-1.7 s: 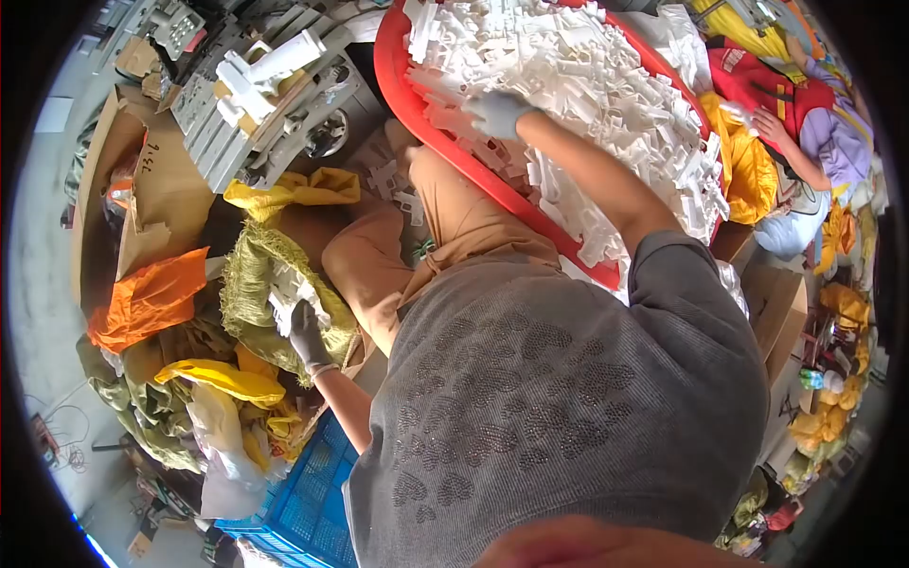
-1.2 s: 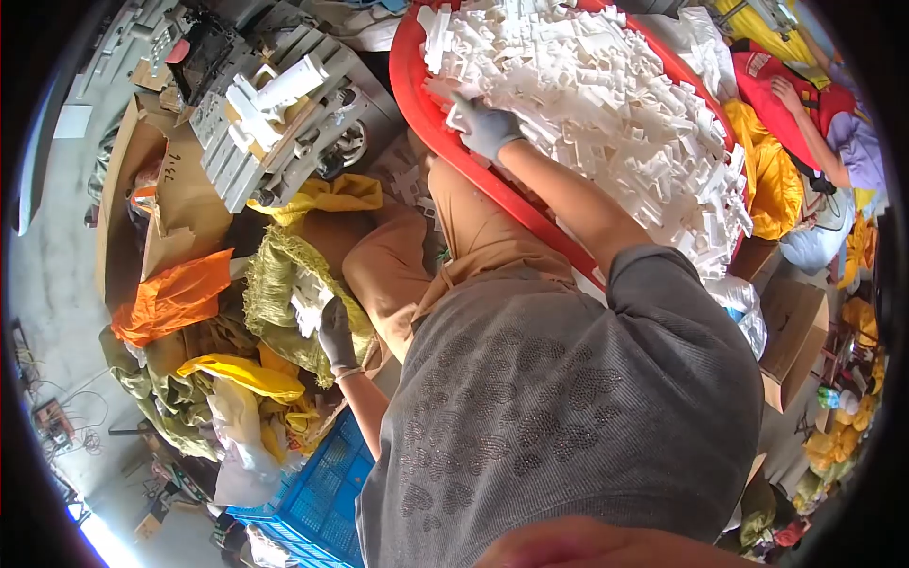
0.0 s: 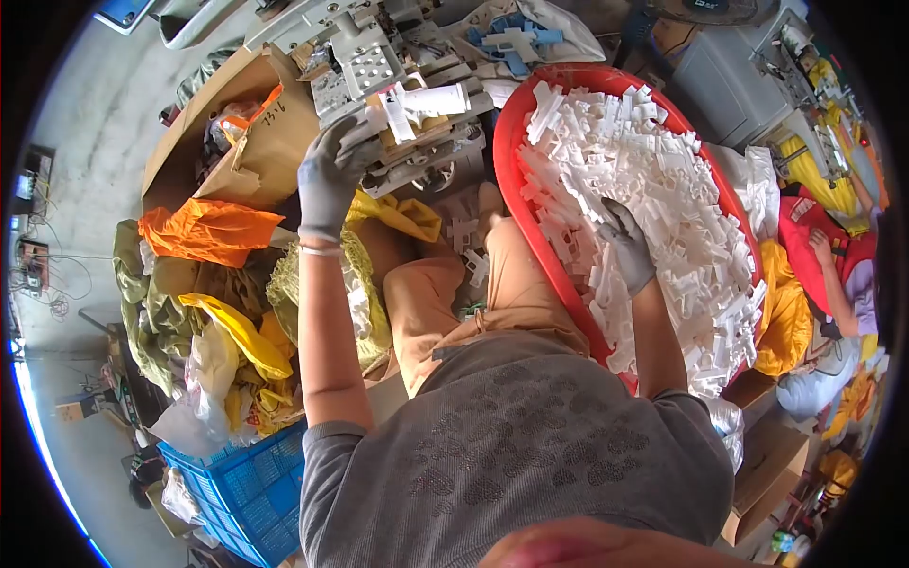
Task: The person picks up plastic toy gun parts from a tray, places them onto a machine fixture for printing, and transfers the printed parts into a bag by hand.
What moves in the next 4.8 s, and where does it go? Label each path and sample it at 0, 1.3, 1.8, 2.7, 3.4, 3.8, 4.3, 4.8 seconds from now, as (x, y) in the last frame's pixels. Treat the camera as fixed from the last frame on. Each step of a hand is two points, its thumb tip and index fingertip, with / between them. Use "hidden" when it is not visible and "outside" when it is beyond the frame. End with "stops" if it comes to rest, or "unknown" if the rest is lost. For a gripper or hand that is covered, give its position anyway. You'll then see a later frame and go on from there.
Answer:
white plastic toy gun part: (591, 203) (414, 103) (414, 103) (414, 103) (414, 103) (370, 96) hidden hidden
white plastic toy gun part: hidden hidden hidden (614, 221) (583, 212) (555, 110) (402, 100) (418, 105)
left hand: (366, 143)/(352, 120) (338, 320)/(336, 315) (377, 297)/(377, 290) (370, 289)/(366, 282) (355, 143)/(349, 126) (341, 142)/(328, 124) (300, 313)/(298, 308) (351, 294)/(351, 285)
right hand: (607, 229)/(604, 202) (602, 180)/(598, 164) (625, 258)/(631, 247) (619, 239)/(626, 214) (604, 237)/(600, 207) (590, 155)/(586, 122) (445, 104)/(416, 87) (579, 179)/(574, 163)

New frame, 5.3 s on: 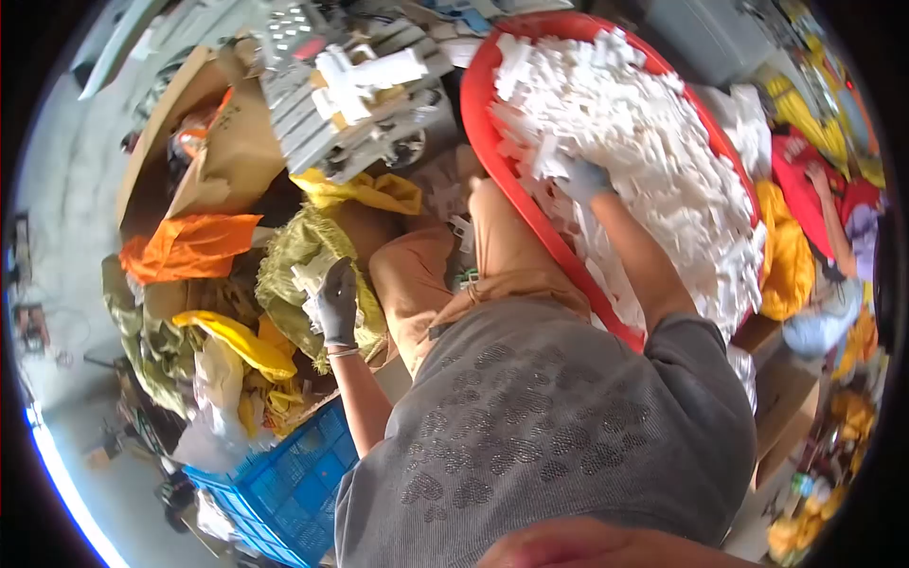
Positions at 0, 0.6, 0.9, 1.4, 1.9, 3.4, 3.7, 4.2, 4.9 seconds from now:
white plastic toy gun part: (361, 80) (361, 80) (361, 80) (317, 123) hidden hidden hidden hidden hidden
white plastic toy gun part: (548, 159) (553, 151) (554, 157) (485, 57) (355, 78) (367, 78) (367, 78) (367, 78) (272, 238)
white plastic toy gun part: hidden hidden hidden hidden hidden hidden (605, 194) (582, 147) (360, 69)
left hand: (347, 271)/(345, 261) (296, 151)/(285, 132) (326, 114)/(315, 86) (298, 175)/(276, 156) (292, 324)/(285, 316) (375, 279)/(371, 268) (368, 279)/(367, 267) (314, 129)/(300, 105) (270, 278)/(258, 270)
right hand: (559, 178)/(559, 153) (572, 171)/(566, 156) (574, 175)/(567, 161) (514, 91)/(509, 62) (395, 80)/(367, 53) (612, 198)/(616, 184) (618, 201)/(613, 180) (609, 177)/(607, 152) (410, 74)/(387, 51)

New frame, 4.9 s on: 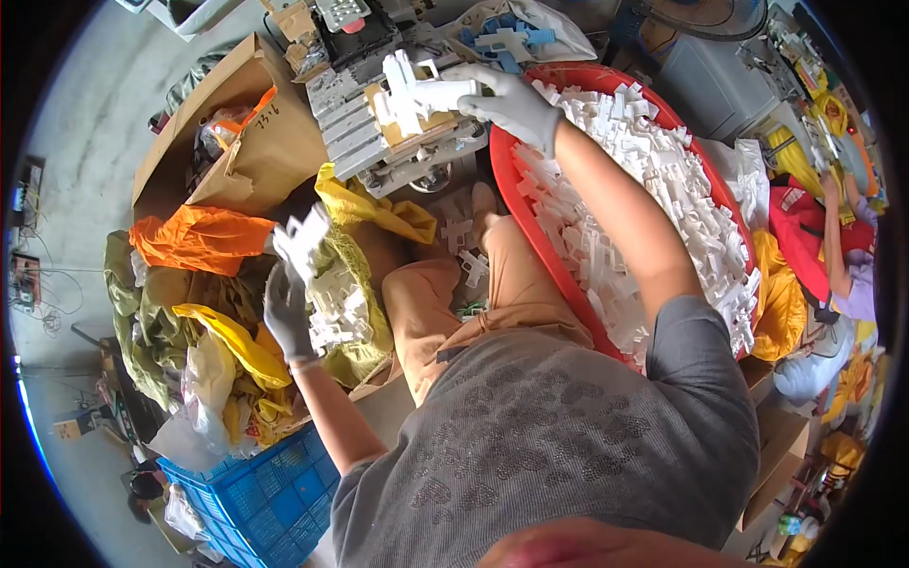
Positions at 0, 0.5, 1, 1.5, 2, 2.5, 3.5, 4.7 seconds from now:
white plastic toy gun part: hidden hidden hidden hidden (590, 233) (608, 215) (416, 104) (416, 104)
left hand: (294, 277)/(281, 267) (362, 287)/(361, 277) (391, 293)/(389, 285) (394, 300)/(392, 293) (371, 247)/(368, 233) (381, 126)/(374, 103) (342, 301)/(340, 291) (405, 292)/(402, 280)
right hand: (463, 104)/(445, 81) (501, 93)/(488, 78) (598, 236)/(603, 215) (648, 208)/(646, 194) (593, 252)/(606, 228) (617, 229)/(621, 211) (500, 105)/(488, 77) (591, 247)/(595, 220)

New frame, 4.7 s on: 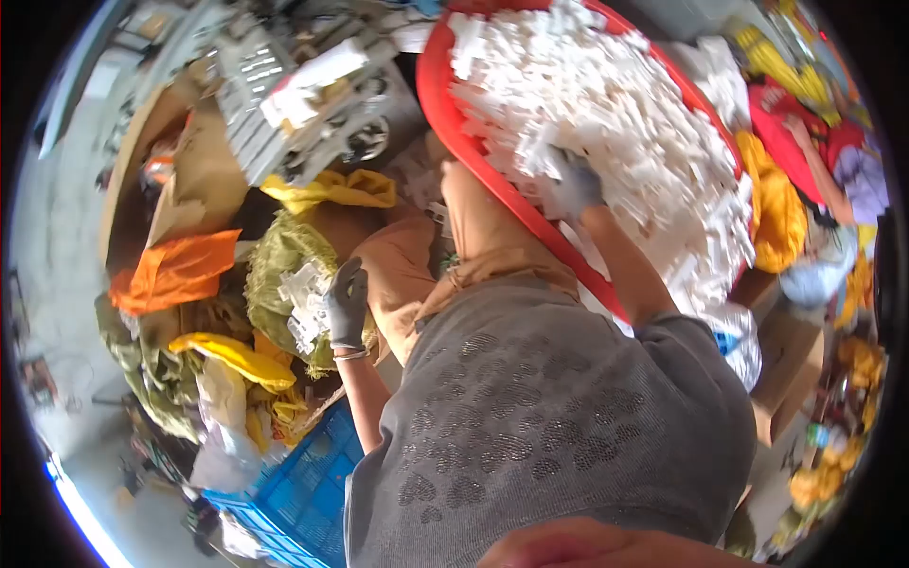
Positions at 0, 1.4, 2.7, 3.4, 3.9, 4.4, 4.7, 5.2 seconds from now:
white plastic toy gun part: (308, 85) (277, 281) hidden hidden hidden hidden hidden hidden
white plastic toy gun part: (538, 153) (324, 56) (306, 81) (306, 81) (299, 69) hidden hidden hidden
white plastic toy gun part: hidden hidden (536, 158) (530, 144) (526, 150) (346, 58) (303, 78) (302, 79)
left hand: (360, 273)/(356, 260) (262, 313)/(248, 305) (363, 271)/(360, 259) (262, 190)/(251, 174) (266, 114)/(259, 98) (257, 326)/(250, 318) (296, 322)/(294, 314) (346, 268)/(344, 259)
right hand: (554, 177)/(552, 147) (375, 69)/(347, 40) (560, 171)/(558, 153) (547, 170)/(544, 153) (547, 172)/(542, 155) (395, 77)/(362, 46) (341, 66)/(309, 53) (554, 164)/(551, 147)

